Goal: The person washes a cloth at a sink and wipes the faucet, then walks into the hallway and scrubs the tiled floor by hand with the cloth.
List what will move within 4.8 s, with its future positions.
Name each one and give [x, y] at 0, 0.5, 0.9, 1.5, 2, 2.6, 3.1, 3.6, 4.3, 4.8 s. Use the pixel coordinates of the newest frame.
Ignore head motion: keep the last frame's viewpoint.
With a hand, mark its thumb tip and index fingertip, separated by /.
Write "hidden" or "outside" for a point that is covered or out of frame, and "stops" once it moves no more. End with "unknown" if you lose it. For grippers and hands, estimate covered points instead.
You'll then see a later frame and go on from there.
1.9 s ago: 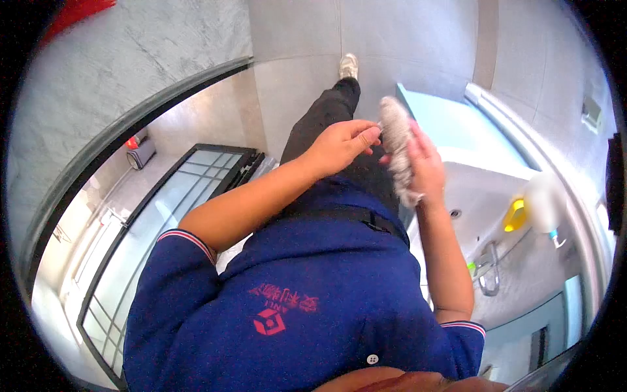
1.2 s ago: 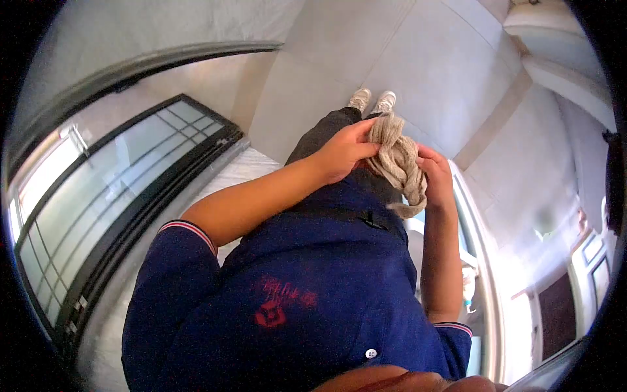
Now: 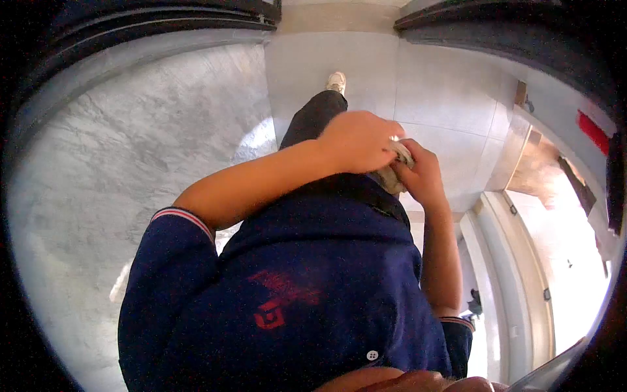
beige cloth: [396, 163] [324, 87] [339, 82] [350, 89] [414, 163] [490, 245] [471, 240] [466, 239] [434, 268] [375, 274]
left hand: [390, 155]/[398, 140] [303, 83]/[303, 74] [330, 81]/[319, 74] [358, 93]/[358, 84] [422, 177]/[450, 151] [483, 253]/[503, 236] [457, 252]/[482, 239] [454, 249]/[478, 241] [419, 270]/[441, 265] [380, 280]/[386, 267]
right hand: [394, 163]/[395, 147] [337, 93]/[330, 71] [354, 79]/[346, 63] [327, 157]/[330, 104] [438, 202]/[442, 184] [465, 250]/[466, 240] [435, 249]/[438, 238] [431, 255]/[438, 244] [402, 265]/[407, 255] [337, 289]/[339, 283]

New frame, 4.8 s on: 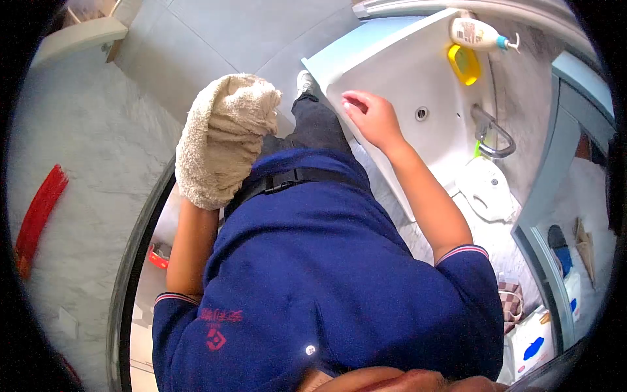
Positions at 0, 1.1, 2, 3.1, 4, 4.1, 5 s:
beige cloth: [223, 135] [221, 173] [169, 154] [172, 101] [152, 128] [159, 125] [148, 98]
left hand: [216, 132]/[218, 117] [214, 156]/[228, 141] [146, 159]/[154, 147] [177, 106]/[193, 103] [139, 147]/[149, 136] [142, 144]/[149, 134] [130, 116]/[137, 115]
right hand: [346, 104]/[345, 96] [230, 153]/[234, 116] [192, 107]/[198, 102] [147, 98]/[154, 82] [158, 96]/[164, 90] [176, 96]/[181, 91] [154, 71]/[163, 70]

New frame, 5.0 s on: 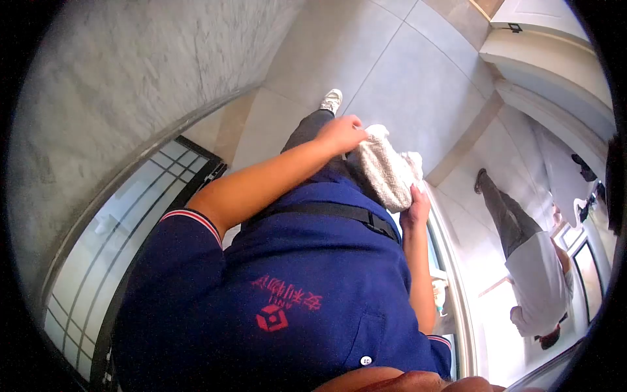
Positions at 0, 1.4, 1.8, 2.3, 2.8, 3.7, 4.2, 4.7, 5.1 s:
beige cloth: [388, 169] [427, 162] [411, 174] [406, 249] [405, 279] [402, 261] [405, 263] [402, 260] [401, 257]
yellow soap dish: [419, 288] [419, 288] [419, 288] [419, 288] [419, 288] [420, 290] [412, 293] [384, 302] [372, 314]
left hand: [364, 132]/[357, 127] [426, 109]/[421, 111] [408, 119]/[400, 120] [403, 209]/[396, 205] [413, 272]/[405, 267] [408, 263]/[403, 256] [409, 265]/[405, 259] [407, 262]/[403, 256] [406, 258]/[401, 253]
right hand: [414, 184]/[409, 177] [434, 167]/[429, 161] [429, 189]/[418, 177] [417, 254]/[410, 245] [409, 288]/[402, 281] [413, 291]/[411, 286] [406, 291]/[407, 288] [376, 301]/[377, 298] [366, 311]/[367, 309]

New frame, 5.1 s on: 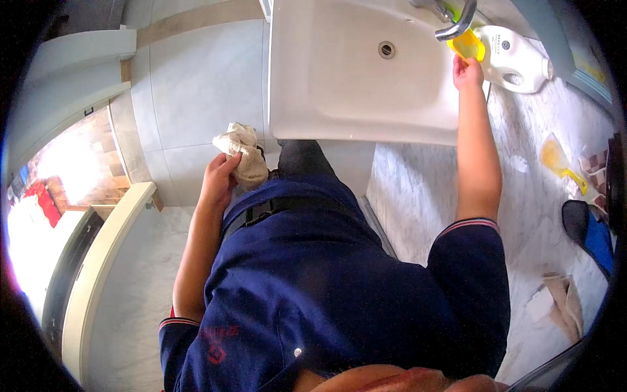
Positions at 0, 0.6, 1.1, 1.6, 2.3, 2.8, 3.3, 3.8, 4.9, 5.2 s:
beige cloth: [244, 154] [243, 156] [243, 154] [244, 154] [245, 154] [244, 152] [236, 158] [223, 155] [400, 47] [396, 5]
yellow soap dish: [466, 45] [462, 28] [459, 31] [457, 30] [461, 33] [438, 46] outside outside outside [342, 7]
left hand: [236, 154]/[242, 154] [234, 154]/[240, 154] [235, 153]/[240, 152] [236, 153]/[242, 152] [236, 151]/[242, 150] [236, 151]/[242, 151] [230, 157]/[237, 154] [217, 155]/[225, 151] outside/[371, 5] [339, 24]/[339, 29]
right hand: [466, 57]/[462, 53] [461, 38]/[459, 36] [460, 42]/[459, 42] [458, 41]/[456, 41] [457, 39]/[454, 38] [438, 60]/[438, 59] [384, 6]/[380, 6] [300, 52]/[304, 42] [414, 40]/[415, 33] [390, 8]/outside

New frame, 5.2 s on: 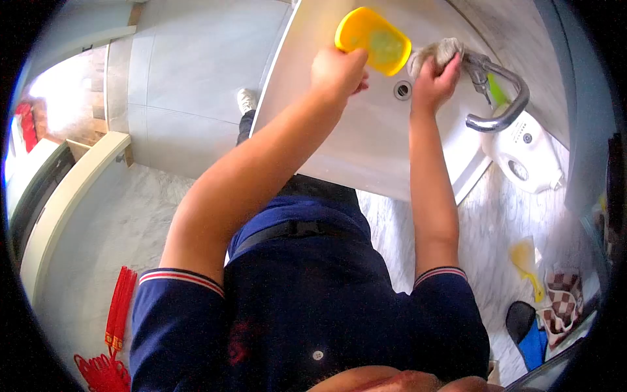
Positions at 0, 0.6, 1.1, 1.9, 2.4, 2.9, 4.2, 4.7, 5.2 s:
beige cloth: [437, 56] [439, 43] [407, 70] [450, 113] [438, 78] [461, 96] [442, 75] [437, 68] [442, 63]
yellow soap dish: [373, 41] [313, 91] [323, 90] [424, 37] [420, 30] stops
left hand: [361, 57]/[359, 62] [295, 104]/[298, 115] [301, 100]/[301, 109] [415, 29]/[406, 41] [406, 60]/[396, 63] [410, 104]/[408, 104] [299, 142]/[300, 139] [291, 140]/[290, 136] [291, 133]/[289, 132]
right hand: [429, 56]/[457, 52] [433, 40]/[442, 30] [425, 62]/[427, 55] [484, 111]/[482, 107] [468, 78]/[470, 74] [478, 92]/[486, 95] [444, 76]/[456, 76] [439, 72]/[448, 74] [445, 67]/[455, 61]

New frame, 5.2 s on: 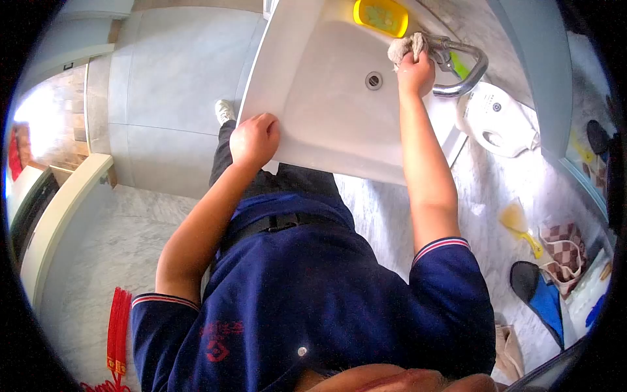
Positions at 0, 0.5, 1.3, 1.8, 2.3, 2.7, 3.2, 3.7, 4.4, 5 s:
beige cloth: [408, 49] [409, 56] [450, 111] [385, 101] [472, 40] [450, 46] [464, 47] [510, 107] [485, 55] [459, 97]
left hand: [275, 123]/[273, 123] [275, 121]/[273, 122] [281, 119]/[278, 118] [386, 86]/[379, 82] [471, 34]/[461, 30] [449, 29]/[438, 28] [468, 30]/[460, 16] [482, 92]/[480, 68] [458, 93]/[444, 93] [347, 89]/[339, 87]
right hand: [410, 51]/[418, 46] [413, 57]/[420, 51] [461, 114]/[464, 103] [423, 112]/[421, 99] [482, 70]/[478, 63] [481, 69]/[478, 63] [489, 96]/[494, 86] [508, 117]/[512, 104] [495, 55]/[491, 51] [428, 109]/[447, 90]

